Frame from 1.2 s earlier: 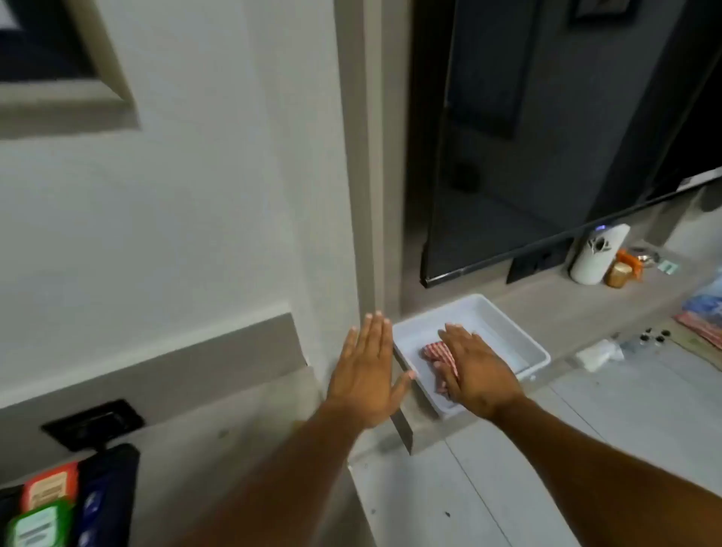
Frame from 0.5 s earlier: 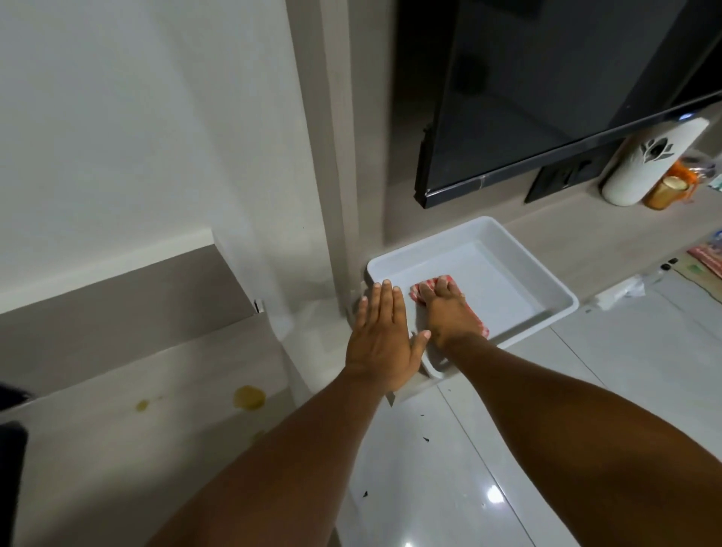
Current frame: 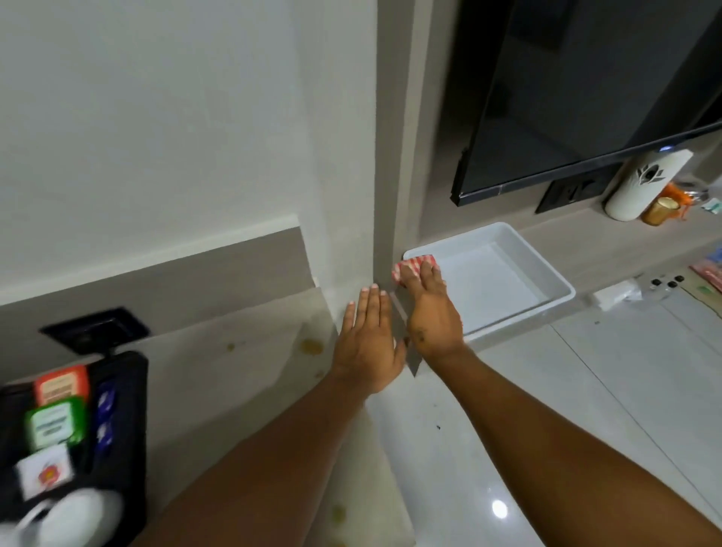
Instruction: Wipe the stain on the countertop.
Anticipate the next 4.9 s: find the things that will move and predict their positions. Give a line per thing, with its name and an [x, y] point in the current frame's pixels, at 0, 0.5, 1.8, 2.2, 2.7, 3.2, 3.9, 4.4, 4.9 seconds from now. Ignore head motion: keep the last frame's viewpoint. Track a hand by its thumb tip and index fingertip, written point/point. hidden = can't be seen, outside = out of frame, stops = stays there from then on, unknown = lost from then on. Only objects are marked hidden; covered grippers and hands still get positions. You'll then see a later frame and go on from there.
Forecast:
red and white checkered rag: [415, 271] [328, 454] [292, 362] [246, 330] [196, 359] [239, 383] [266, 465] [306, 443] [333, 389]
left hand: [407, 335]/[384, 291] [258, 543]/[225, 473] outside/[188, 492] outside/[188, 492] outside/[188, 492] outside/[186, 494] outside/[186, 515] outside/[193, 504] [242, 518]/[200, 454]
right hand: [401, 298]/[409, 260] [332, 505]/[322, 439] [293, 385]/[284, 362] [250, 359]/[239, 348] [212, 377]/[188, 369] [250, 406]/[226, 388] [274, 500]/[250, 462] [302, 477]/[291, 445] [332, 427]/[317, 396]

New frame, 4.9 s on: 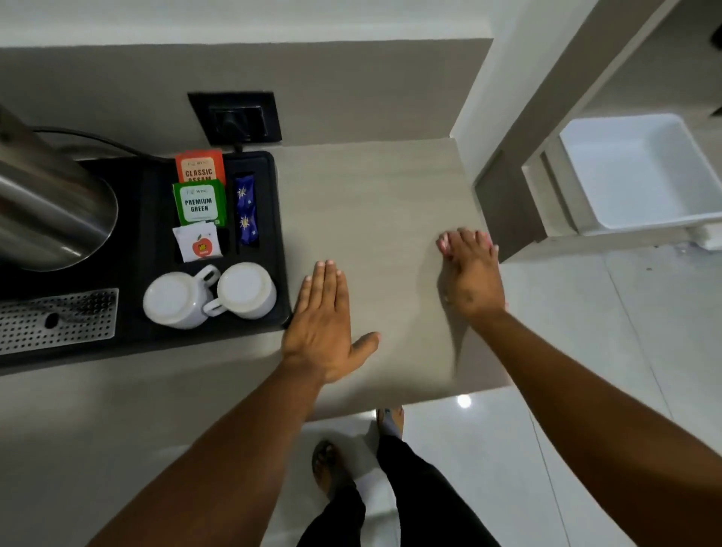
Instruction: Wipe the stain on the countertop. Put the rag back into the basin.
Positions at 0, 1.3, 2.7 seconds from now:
red and white checkered rag: [466, 245] [433, 340] [607, 170]
left hand: [378, 329]/[337, 270] [336, 383]/[314, 334] [584, 192]/[567, 151]
right hand: [458, 279]/[446, 248] [431, 388]/[419, 332] [572, 176]/[590, 148]

